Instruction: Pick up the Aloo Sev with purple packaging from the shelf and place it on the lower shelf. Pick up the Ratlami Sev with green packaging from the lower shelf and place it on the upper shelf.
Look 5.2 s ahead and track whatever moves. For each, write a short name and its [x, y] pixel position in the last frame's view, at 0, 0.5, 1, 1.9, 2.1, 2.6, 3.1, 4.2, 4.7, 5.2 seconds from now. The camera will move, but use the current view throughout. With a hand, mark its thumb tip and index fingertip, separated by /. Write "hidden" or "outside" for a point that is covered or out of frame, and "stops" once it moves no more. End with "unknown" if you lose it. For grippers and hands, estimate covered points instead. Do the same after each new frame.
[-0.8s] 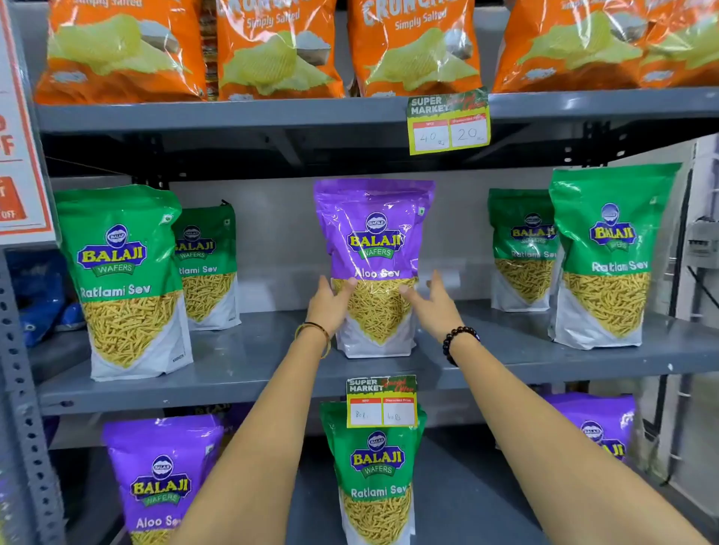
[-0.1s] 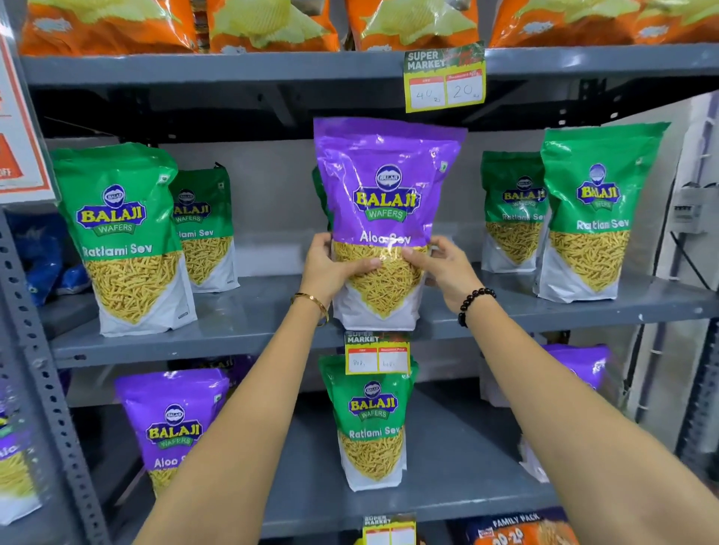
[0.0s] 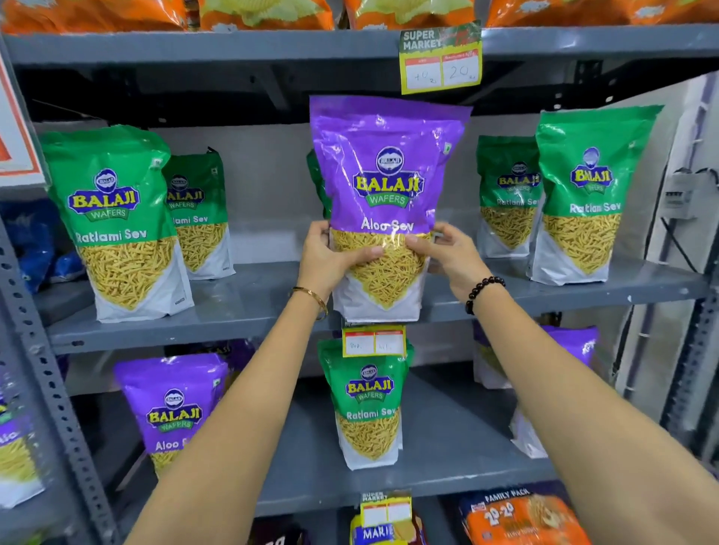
purple Balaji Aloo Sev pouch: [383, 211] [433, 322] [469, 406] [463, 396] stops
green Balaji Ratlami Sev pouch: [368, 405] [368, 405] [368, 405] [368, 405] [368, 405] [369, 399] [364, 421] [327, 222] [359, 215] [358, 213]
left hand: [383, 253]/[344, 228] [435, 373]/[390, 335] [475, 444]/[440, 414] [424, 454]/[393, 436] [392, 461]/[367, 449] [367, 438]/[345, 420] [361, 468]/[339, 448] [314, 282]/[297, 260] [351, 253]/[338, 239] [356, 282]/[342, 265]
right hand: [405, 241]/[413, 227] [458, 364]/[455, 332] [490, 438]/[485, 413] [470, 440]/[481, 437] [448, 455]/[453, 458] [383, 436]/[394, 406] [378, 465]/[385, 432] [348, 276]/[358, 248] [376, 248]/[381, 229] [375, 282]/[379, 260]

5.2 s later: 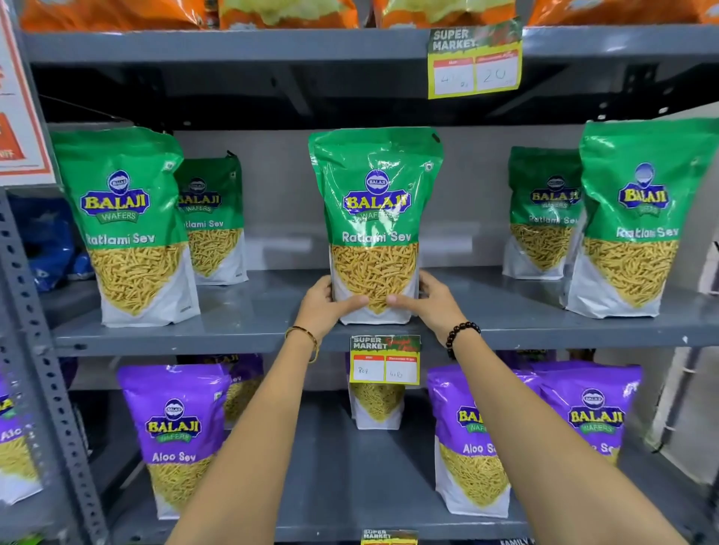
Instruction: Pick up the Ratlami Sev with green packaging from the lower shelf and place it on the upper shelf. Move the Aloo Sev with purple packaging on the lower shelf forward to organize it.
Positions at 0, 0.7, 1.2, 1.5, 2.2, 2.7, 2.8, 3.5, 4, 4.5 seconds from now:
purple Balaji Aloo Sev pouch: [475, 438] [475, 438] [475, 438] [475, 438] [475, 438] [475, 438] [475, 438] [372, 424] stops
green Balaji Ratlami Sev pouch: [375, 226] [373, 225] [373, 224] [373, 225] [373, 247] stops
left hand: [369, 300]/[355, 280] [366, 304]/[352, 282] [366, 304]/[351, 283] [366, 305]/[351, 284] [357, 363]/[315, 339] [442, 476]/[420, 454] [453, 483]/[435, 459] [366, 490]/[344, 468] [362, 494]/[349, 473] [364, 496]/[346, 479]
right hand: [389, 301]/[396, 277] [387, 307]/[394, 281] [386, 307]/[393, 281] [385, 307]/[393, 283] [438, 357]/[462, 330] [496, 481]/[526, 460] [497, 485]/[521, 461] [389, 481]/[400, 460] [393, 503]/[407, 477] [396, 499]/[410, 476]

